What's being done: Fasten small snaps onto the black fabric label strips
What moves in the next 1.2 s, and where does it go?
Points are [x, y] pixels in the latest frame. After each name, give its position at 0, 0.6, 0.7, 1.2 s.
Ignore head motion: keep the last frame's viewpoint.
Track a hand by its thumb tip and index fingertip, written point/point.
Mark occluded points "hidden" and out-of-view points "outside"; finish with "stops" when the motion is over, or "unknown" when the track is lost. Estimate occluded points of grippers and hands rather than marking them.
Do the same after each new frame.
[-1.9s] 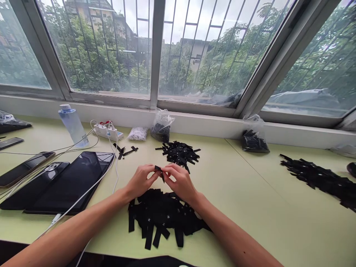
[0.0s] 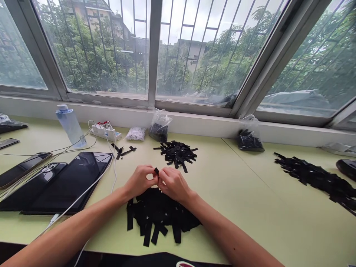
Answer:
black fabric label strip: [157, 172] [162, 177] stops
left hand: [156, 177]/[155, 184] [155, 173]/[157, 175] [155, 174]/[157, 175] [154, 172]/[159, 173]
right hand: [160, 177]/[161, 182] [168, 174]/[167, 176] [167, 173]/[166, 175] [163, 179]/[167, 178]

